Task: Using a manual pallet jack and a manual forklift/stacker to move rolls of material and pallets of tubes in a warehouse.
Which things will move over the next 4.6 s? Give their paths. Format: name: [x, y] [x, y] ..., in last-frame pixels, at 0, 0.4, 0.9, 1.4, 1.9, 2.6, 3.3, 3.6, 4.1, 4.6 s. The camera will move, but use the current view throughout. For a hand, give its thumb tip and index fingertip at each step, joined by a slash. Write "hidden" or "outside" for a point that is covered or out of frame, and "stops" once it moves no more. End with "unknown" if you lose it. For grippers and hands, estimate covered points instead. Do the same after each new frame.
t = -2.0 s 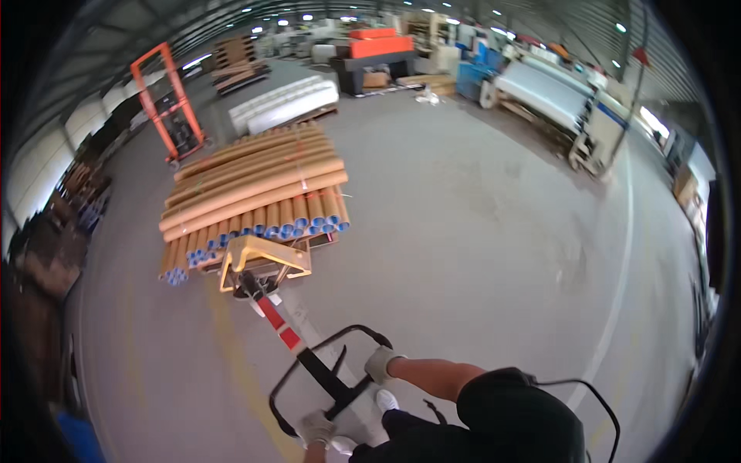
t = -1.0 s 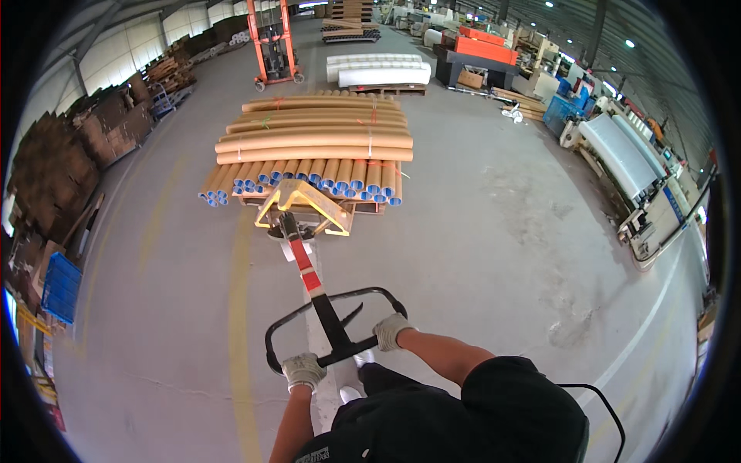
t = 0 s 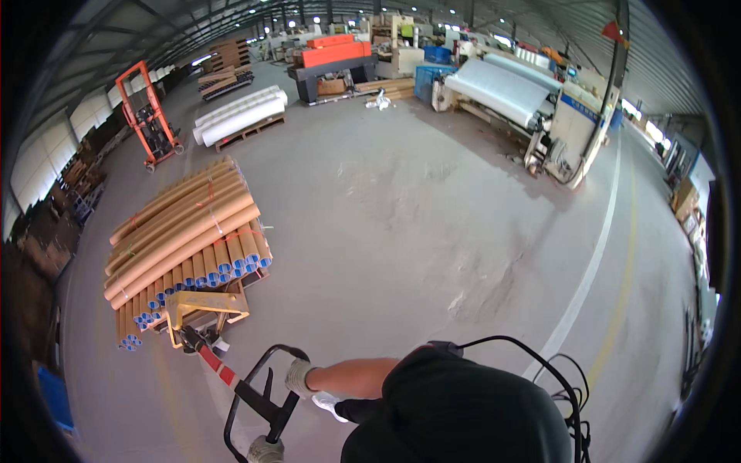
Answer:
yellow manual pallet jack: [208, 353] [215, 347] [225, 338] [219, 334] [218, 333] [214, 342] [211, 324] [199, 316] [171, 263] [165, 199]
pallet of cardboard tubes: [188, 245] [185, 249] [179, 253] [176, 253] [169, 264] [161, 278] [162, 260] [156, 257] [152, 247] [158, 261]
left hand: [275, 437]/[272, 442] [300, 432]/[296, 438] [337, 401]/[325, 410] [342, 386]/[332, 398] [347, 366]/[336, 382] [324, 370]/[311, 385] [322, 381]/[302, 400] [292, 384]/[259, 389] unknown
right hand: [306, 392]/[301, 388] [326, 384]/[321, 379] [351, 342]/[340, 340] [353, 316]/[347, 316] [353, 295]/[345, 298] [340, 285]/[334, 280] [346, 272]/[336, 275] [336, 245]/[326, 240] [240, 73]/[245, 66] outside/[199, 6]

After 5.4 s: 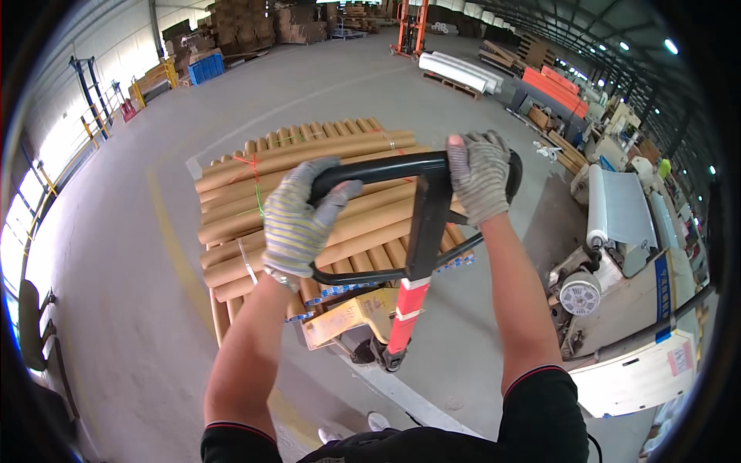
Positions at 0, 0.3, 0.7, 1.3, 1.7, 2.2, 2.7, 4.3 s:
yellow manual pallet jack: [405, 307] [390, 330] [366, 361] [403, 362] stops
pallet of cardboard tubes: [330, 214] [303, 223] [302, 238] [325, 229] stops
left hand: [348, 184]/[333, 166] [339, 223]/[316, 172] [164, 394]/[165, 392] [132, 361]/[136, 365] [112, 324]/[114, 328] [125, 218]/[127, 220] [137, 189]/[137, 192] [245, 90]/[245, 93]
right hand: [453, 139]/[459, 147] [430, 150]/[438, 156] [352, 183]/[369, 177] [297, 257]/[306, 254] [180, 284]/[184, 283] [177, 247]/[184, 253] [188, 176]/[191, 180] [279, 91]/[279, 94]

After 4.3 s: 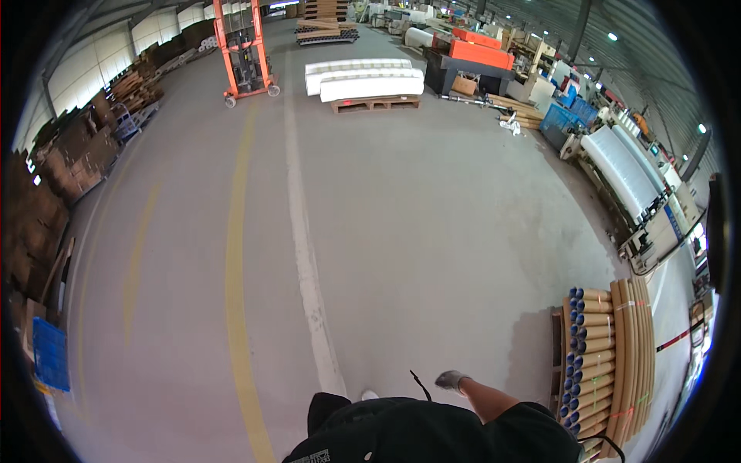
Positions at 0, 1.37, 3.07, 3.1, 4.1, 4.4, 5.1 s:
orange manual stacker: [245, 56] [245, 56] [245, 56] [245, 56] [227, 52] stops
left hand: [297, 448]/[298, 448] [206, 177]/[207, 179] [203, 60]/[203, 62] [202, 59]/[203, 60] [205, 38]/[204, 38] [200, 37]/[196, 36] [193, 42]/[190, 45]
right hand: [435, 383]/[438, 384] [289, 144]/[292, 148] [251, 88]/[253, 91] [250, 84]/[252, 87] [243, 32]/[251, 31] [242, 32]/[243, 33] [241, 31]/[242, 32]

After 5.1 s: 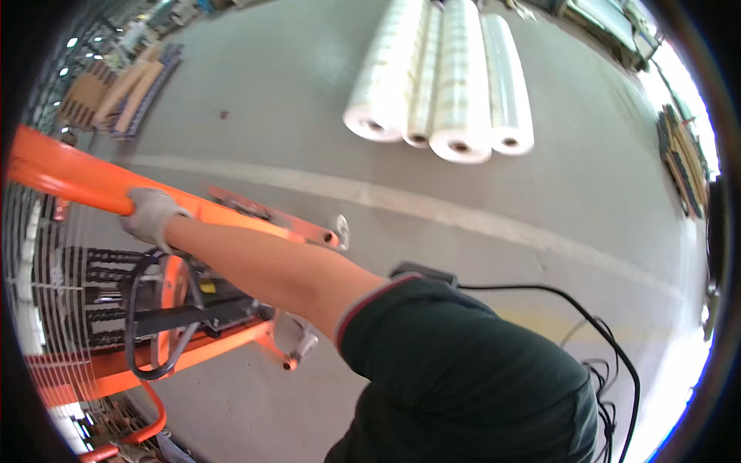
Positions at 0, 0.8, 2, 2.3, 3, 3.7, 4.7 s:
orange manual stacker: [145, 295] [132, 322] [163, 313] [167, 324] [167, 312] [155, 312] [150, 318]
left hand: [110, 436]/[116, 437] [114, 437]/[114, 434] [120, 455]/[124, 450] outside/[121, 458] outside [133, 460]/[136, 459] [144, 460]/[145, 460]
right hand: [130, 220]/[135, 212] [147, 253]/[157, 240] [170, 235]/[180, 220] [171, 239]/[177, 224] [174, 231]/[187, 222] [160, 222]/[170, 212] [153, 198]/[163, 199]

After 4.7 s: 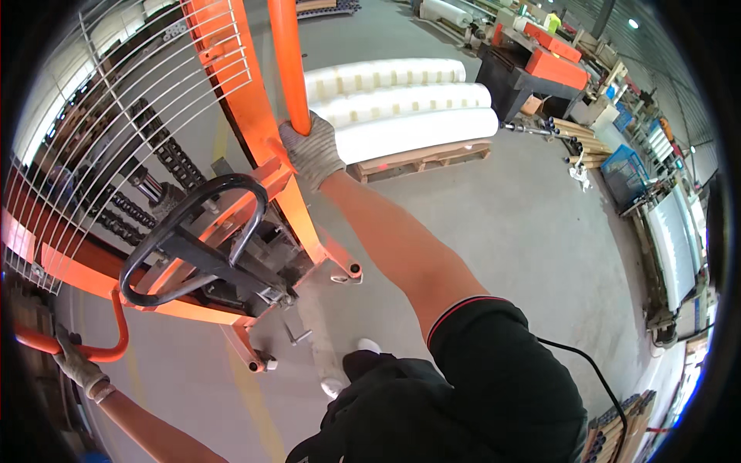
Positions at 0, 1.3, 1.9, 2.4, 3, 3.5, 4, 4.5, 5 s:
orange manual stacker: [185, 214] [159, 255] [152, 258] [169, 249] [110, 241] [79, 264] [67, 222] [81, 196] [95, 156]
left hand: [58, 325]/[57, 323] [63, 316]/[72, 324] [65, 335]/[72, 336] [58, 339]/[63, 339] unknown
right hand: [285, 126]/[288, 133] [264, 96]/[273, 101] [288, 89]/[292, 91] [331, 75]/[327, 73] [324, 40]/[319, 44] [352, 70]/[359, 88] [339, 120]/[342, 157] [361, 117]/[361, 149] [346, 145]/[345, 168]

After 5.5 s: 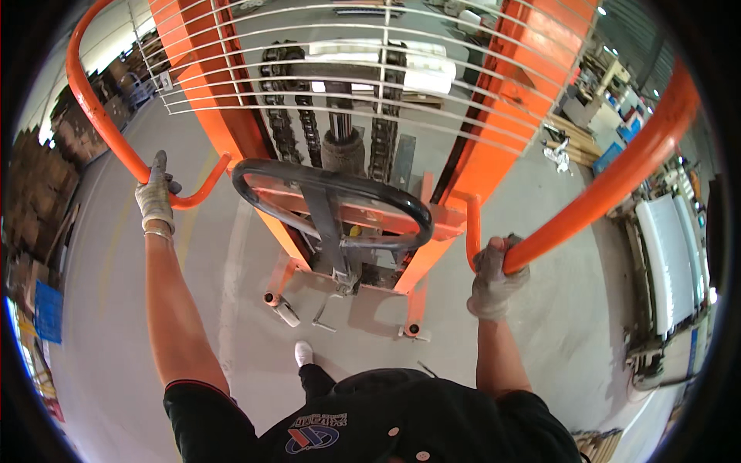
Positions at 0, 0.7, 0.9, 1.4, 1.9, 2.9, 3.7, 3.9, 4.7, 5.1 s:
orange manual stacker: [342, 174] [335, 180] [338, 173] [312, 160] [299, 165] [298, 165] [293, 164] [301, 161] [303, 155] [302, 154]
left hand: [165, 153]/[162, 170] [167, 153]/[166, 165] [166, 157]/[166, 170] [172, 155]/[171, 167] [170, 176]/[170, 191] [176, 192]/[178, 208] [175, 202]/[173, 220] [182, 205]/[178, 221] [186, 206]/[180, 221] [180, 206]/[177, 223]
right hand: [495, 238]/[497, 245] [491, 255]/[494, 268] [491, 252]/[495, 263] [511, 199]/[508, 211] [527, 181]/[525, 192] [535, 174]/[534, 190] [535, 176]/[534, 190] [542, 183]/[539, 198] [539, 181]/[537, 193] [536, 187]/[534, 199]

